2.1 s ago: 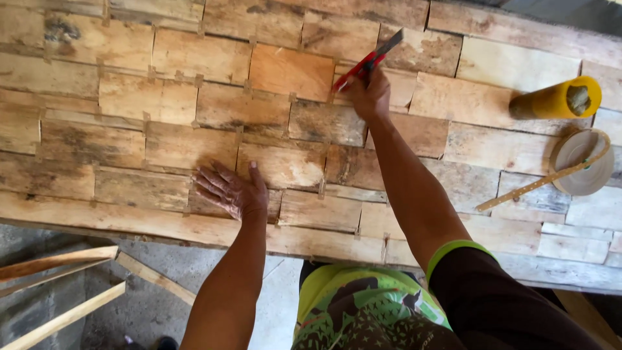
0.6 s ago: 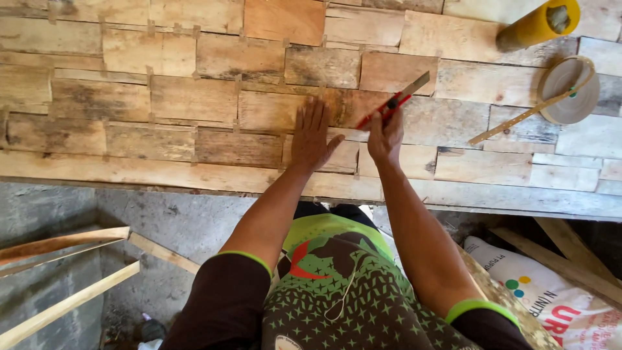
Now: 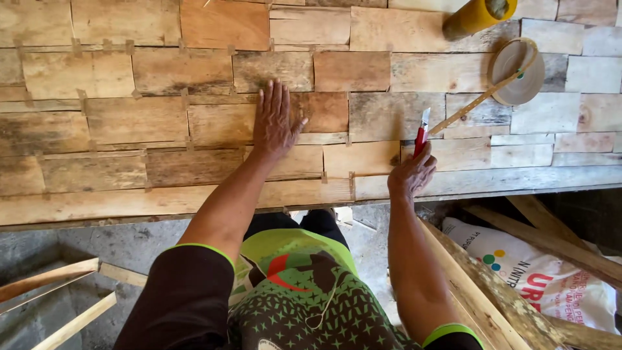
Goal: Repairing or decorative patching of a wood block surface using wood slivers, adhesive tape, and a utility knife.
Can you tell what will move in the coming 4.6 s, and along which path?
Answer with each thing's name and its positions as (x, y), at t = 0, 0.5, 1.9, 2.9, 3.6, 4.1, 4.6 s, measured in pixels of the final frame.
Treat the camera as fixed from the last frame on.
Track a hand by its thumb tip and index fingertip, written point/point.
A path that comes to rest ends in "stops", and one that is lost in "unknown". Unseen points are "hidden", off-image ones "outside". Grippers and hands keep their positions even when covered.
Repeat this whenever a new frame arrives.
left hand: (307, 115)/(284, 83) (303, 95)/(273, 61) (295, 56)/(269, 16) (297, 65)/(270, 28) (291, 38)/(257, 2) (290, 12)/outside (290, 26)/outside

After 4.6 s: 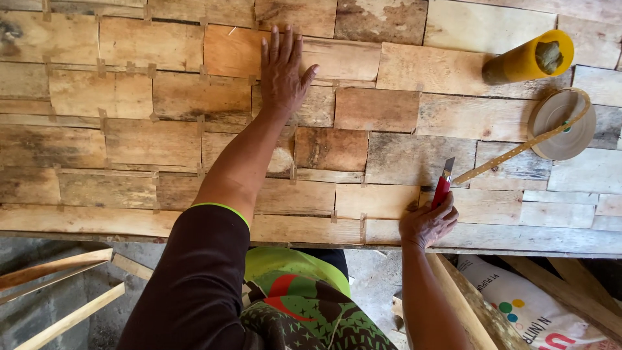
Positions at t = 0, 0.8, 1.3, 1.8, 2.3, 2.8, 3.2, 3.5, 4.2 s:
left hand: (318, 70)/(295, 32) (290, 70)/(254, 36) (352, 121)/(332, 77) (363, 119)/(337, 80) (363, 115)/(335, 80) (356, 112)/(337, 81) (359, 115)/(338, 85) (355, 112)/(335, 84) (376, 149)/(362, 113)

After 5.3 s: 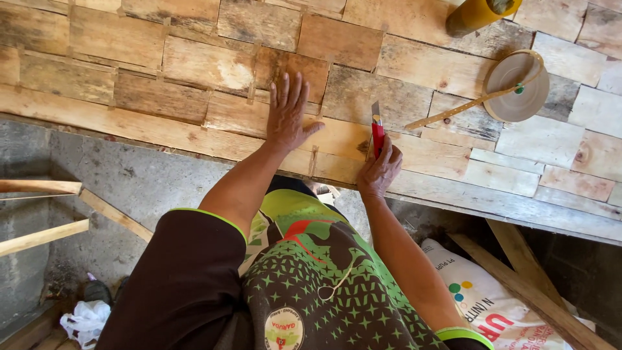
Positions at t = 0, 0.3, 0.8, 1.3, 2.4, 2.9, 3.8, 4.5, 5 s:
red utility knife: (377, 129) (377, 131) (374, 137) (378, 133) (382, 138) (382, 140) (384, 139) stops
left hand: (325, 125)/(303, 80) (333, 150)/(325, 115) (328, 156)/(319, 118) (330, 166)/(323, 127) (305, 202)/(313, 176) (307, 207)/(314, 177) (310, 194)/(296, 152) (244, 173)/(214, 139) (240, 157)/(212, 128)
right hand: (372, 151)/(387, 134) (372, 154)/(388, 136) (369, 153)/(385, 139) (370, 156)/(387, 140) (376, 161)/(392, 145) (375, 160)/(391, 145) (378, 160)/(393, 144) stops

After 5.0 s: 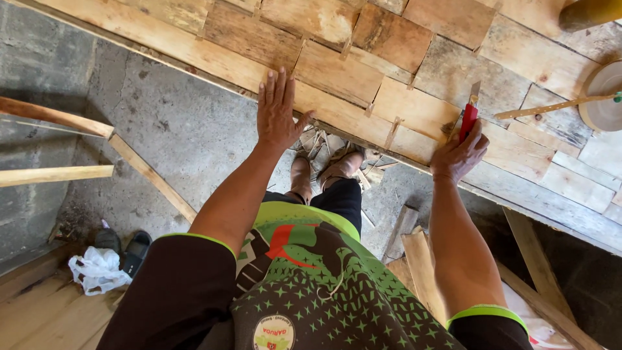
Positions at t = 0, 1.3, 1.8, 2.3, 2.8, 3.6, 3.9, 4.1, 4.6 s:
red utility knife: (470, 114) (470, 115) (468, 115) (466, 116) (468, 113) (452, 72) (451, 72) (448, 67) (440, 78)
left hand: (315, 109)/(290, 74) (284, 78)/(249, 44) (258, 62)/(212, 48) (350, 183)/(347, 137) (319, 153)/(316, 125) outside outside outside outside
right hand: (458, 134)/(480, 120) (457, 136)/(480, 120) (456, 135)/(479, 119) (454, 137)/(477, 123) (454, 132)/(479, 117) (435, 95)/(455, 81) (433, 92)/(453, 80) (431, 90)/(450, 76) (430, 96)/(449, 78)

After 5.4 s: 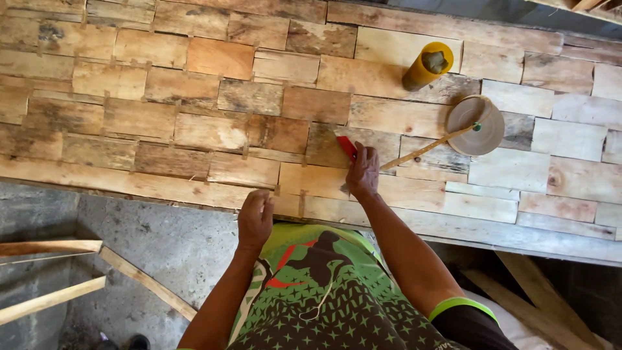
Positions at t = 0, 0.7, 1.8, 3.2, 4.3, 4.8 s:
red utility knife: (347, 147) (344, 138) (339, 148) stops
left hand: (269, 199)/(267, 195) (312, 78)/(308, 60) (321, 49)/(319, 26) (321, 49)/(320, 26) (306, 43)/(332, 34) (288, 58)/(285, 40)
right hand: (354, 164)/(357, 143) (347, 145)/(357, 127) (323, 58)/(332, 33) (359, 43)/(387, 30) (346, 72)/(355, 53) (329, 158)/(339, 140)

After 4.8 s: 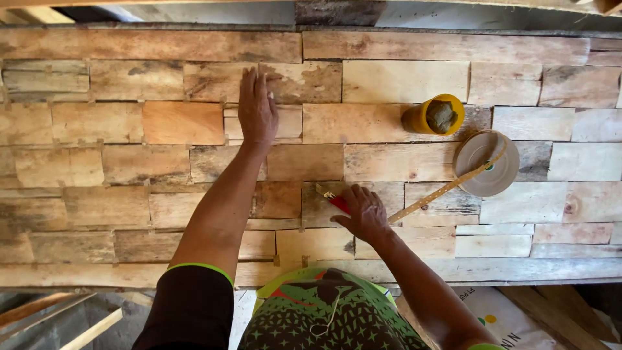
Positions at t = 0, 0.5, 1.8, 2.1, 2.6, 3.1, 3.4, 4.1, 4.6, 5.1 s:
red utility knife: (339, 202) (354, 159) (349, 112) (349, 113) (347, 109) (342, 123) (332, 128) (347, 123) (363, 100) (367, 113)
left hand: (270, 92)/(263, 72) (279, 110)/(267, 88) (278, 109)/(268, 89) (278, 111)/(268, 90) (278, 111)/(268, 90) (278, 110)/(270, 89) (276, 109)/(268, 86) (305, 106)/(266, 84) (302, 105)/(264, 82) (304, 106)/(269, 80)
right hand: (335, 216)/(344, 194) (358, 170)/(358, 156) (352, 128)/(352, 98) (354, 135)/(352, 98) (349, 126)/(352, 99) (348, 132)/(346, 108) (343, 147)/(337, 121) (345, 135)/(360, 114) (356, 119)/(376, 99) (321, 123)/(330, 93)

